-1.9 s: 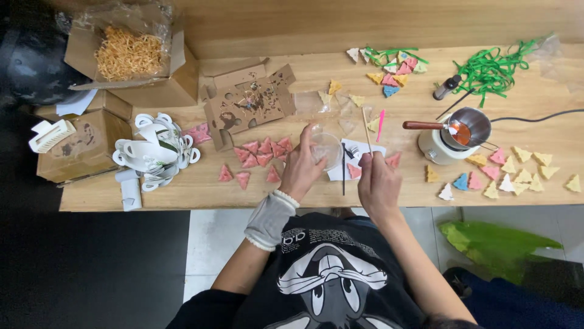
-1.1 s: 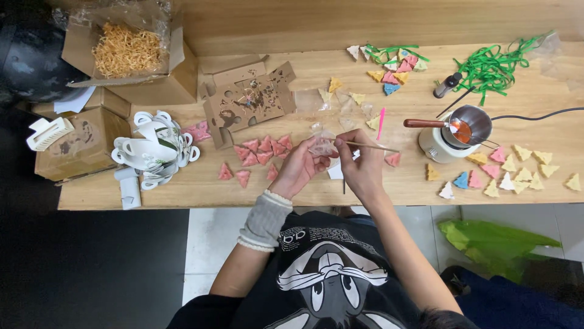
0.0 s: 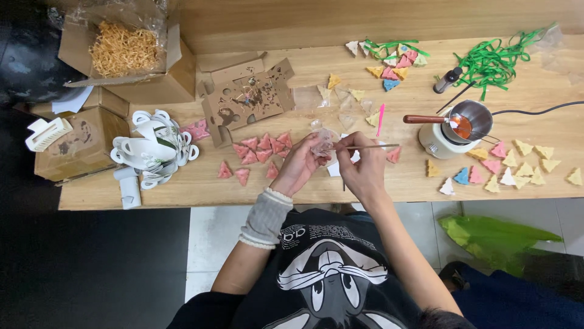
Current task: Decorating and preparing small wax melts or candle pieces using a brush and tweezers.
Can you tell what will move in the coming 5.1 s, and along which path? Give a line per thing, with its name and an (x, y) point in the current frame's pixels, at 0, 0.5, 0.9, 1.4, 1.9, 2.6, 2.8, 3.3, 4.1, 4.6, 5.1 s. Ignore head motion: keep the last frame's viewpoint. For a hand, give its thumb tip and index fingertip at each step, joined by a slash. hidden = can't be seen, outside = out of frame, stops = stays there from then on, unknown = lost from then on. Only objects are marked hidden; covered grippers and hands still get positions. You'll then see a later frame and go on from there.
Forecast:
thin wooden stick: (365, 147) (360, 151) (362, 152) (382, 154) (370, 153) (369, 150) (370, 151) (397, 152) (379, 154) (381, 149) (381, 149)
small clear plastic mold: (322, 143) (322, 142) (323, 143) (322, 146) (325, 142) (321, 143) (315, 144) (312, 144) (202, 194) (205, 185) (205, 183)
pink tree-shaped wax piece: (356, 169) (356, 169) (356, 169) (356, 169) (356, 169) (356, 169) (356, 169) (356, 169) (356, 169) (356, 175) (368, 159)
left hand: (314, 139)/(323, 135) (315, 138)/(325, 133) (317, 139)/(326, 134) (328, 150)/(326, 134) (318, 138)/(327, 135) (317, 140)/(326, 136) (320, 142)/(323, 135) (312, 144)/(314, 139) (196, 188)/(202, 186) (196, 178)/(196, 184) (283, 161)/(299, 161)
right hand: (340, 145)/(341, 147) (339, 147)/(342, 149) (338, 146)/(339, 146) (364, 149)/(364, 151) (339, 146)/(341, 145) (343, 148)/(343, 147) (350, 149)/(350, 148) (370, 154)/(366, 152) (369, 171)/(377, 161) (357, 177)/(366, 174) (374, 166)/(381, 154)

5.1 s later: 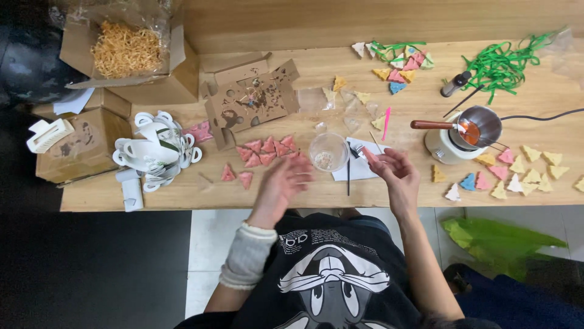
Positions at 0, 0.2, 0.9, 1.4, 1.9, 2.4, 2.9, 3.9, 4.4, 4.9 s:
pink tree-shaped wax piece: (370, 157) (362, 160) (301, 161) (316, 152) (320, 151) (334, 147) (335, 142) (334, 147) stops
small metal fork: (359, 153) (359, 153) (365, 158) (371, 154) (373, 157) (387, 142) (348, 141) (349, 140) (352, 140) (347, 142)
left hand: (285, 158)/(301, 158) (330, 154)/(358, 161) (275, 163)/(288, 159) (294, 149)/(310, 145) (302, 149)/(320, 145) (318, 144)/(331, 139) (326, 140)/(336, 134) (323, 145)/(331, 140) stops
right hand: (377, 163)/(385, 150) (360, 172)/(380, 147) (367, 168)/(376, 163) (381, 160)/(380, 159) (383, 166)/(398, 149) (385, 157)/(377, 148) (354, 143)/(357, 142) (354, 143)/(355, 140) (358, 143)/(358, 142) (353, 145)/(352, 143)

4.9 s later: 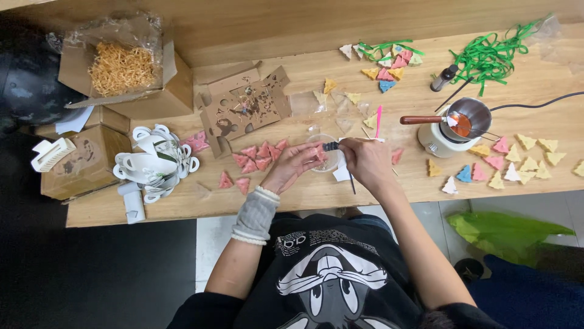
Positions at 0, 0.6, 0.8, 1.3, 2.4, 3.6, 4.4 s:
small metal fork: (337, 145) (333, 148) (334, 145) (330, 157) (332, 154) (335, 151) (340, 158)
right hand: (343, 148)/(342, 146) (340, 149)/(338, 146) (340, 148)/(339, 146) (334, 158)/(333, 163) (337, 154)/(338, 161) (340, 150)/(342, 156) (346, 156)/(347, 156)

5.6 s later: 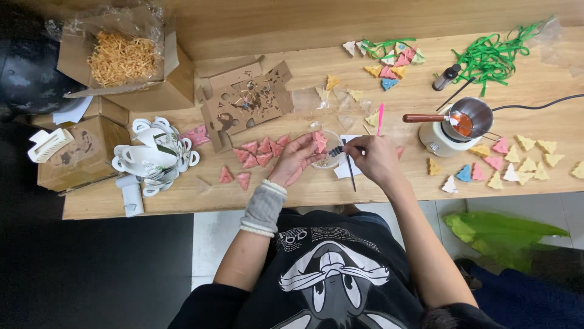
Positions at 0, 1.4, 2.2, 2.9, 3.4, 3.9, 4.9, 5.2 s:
left hand: (313, 144)/(321, 134) (317, 143)/(324, 136) (317, 140)/(323, 135) (308, 132)/(318, 131) (308, 133)/(322, 130) (309, 133)/(321, 128) (311, 134)/(321, 129) (312, 137)/(320, 132)
right hand: (348, 149)/(349, 146) (351, 142)/(350, 139) (341, 148)/(343, 146) (343, 148)/(345, 150) (347, 140)/(350, 139) (343, 144)/(342, 143) (346, 148)/(351, 148) (354, 152)/(358, 156)

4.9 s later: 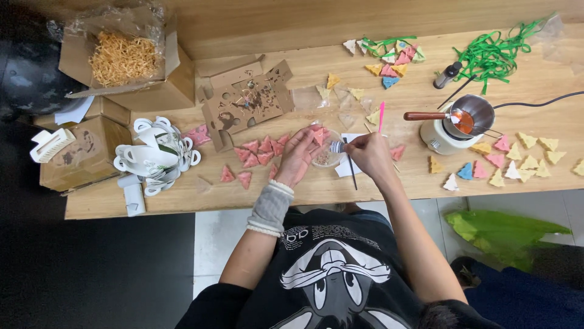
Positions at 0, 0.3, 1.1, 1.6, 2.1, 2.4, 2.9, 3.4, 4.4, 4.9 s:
pink tree-shaped wax piece: (318, 136) (319, 139) (319, 138) (318, 140) (317, 140) (318, 140) (317, 140) (317, 141) (329, 131) (328, 137)
small metal fork: (341, 147) (351, 151) (354, 154) (362, 149) (353, 162) (377, 172) stops
thin black brush: (351, 167) (351, 167) (351, 167) (351, 167) (351, 167) (351, 167) (349, 156) (372, 153) (380, 126) (377, 128)
left hand: (311, 134)/(321, 128) (312, 137)/(320, 132) (311, 136)/(319, 131) (311, 137)/(320, 132) (312, 137)/(319, 132) (311, 137)/(318, 132) (303, 134)/(316, 129) (304, 137)/(316, 132) (333, 142)/(331, 115) (332, 149)/(330, 121)
right hand: (346, 147)/(351, 148) (354, 151)/(358, 156) (356, 157)/(356, 157) (365, 152)/(360, 155) (358, 167)/(353, 159) (379, 175)/(373, 168) (351, 168)/(354, 163) (372, 161)/(365, 149) (381, 122)/(375, 121) (370, 124)/(365, 124)

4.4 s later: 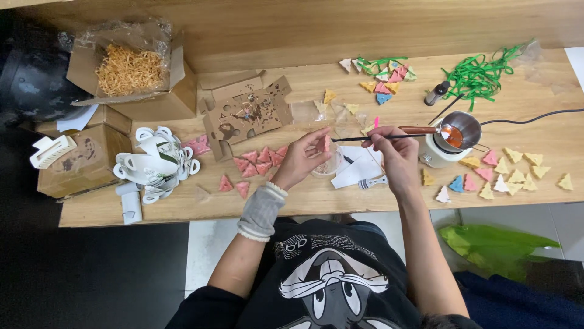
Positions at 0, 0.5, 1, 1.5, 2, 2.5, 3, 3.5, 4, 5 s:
pink tree-shaped wax piece: (327, 143) (326, 149) (316, 149) (316, 148) (312, 147) (313, 148) (308, 145) (309, 146) (312, 151) (312, 156)
thin black brush: (378, 137) (373, 141) (360, 143) (358, 147) (359, 149) (357, 149) (356, 154) (357, 150) (353, 145) (359, 147)
left hand: (330, 154)/(328, 129) (329, 161)/(327, 134) (308, 140)/(319, 137) (307, 141)/(318, 139) (299, 135)/(317, 138) (304, 138)/(315, 137) (298, 136)/(309, 133) (300, 138)/(310, 134) (302, 140)/(316, 140) (304, 144)/(320, 141)
right hand: (376, 136)/(371, 135) (366, 138)/(361, 137) (356, 142)/(353, 141) (350, 145)/(348, 144) (351, 148)/(351, 146) (353, 146)/(351, 144) (351, 152)/(350, 150) (350, 148)/(348, 145) (348, 142)/(344, 139) (355, 144)/(352, 142)

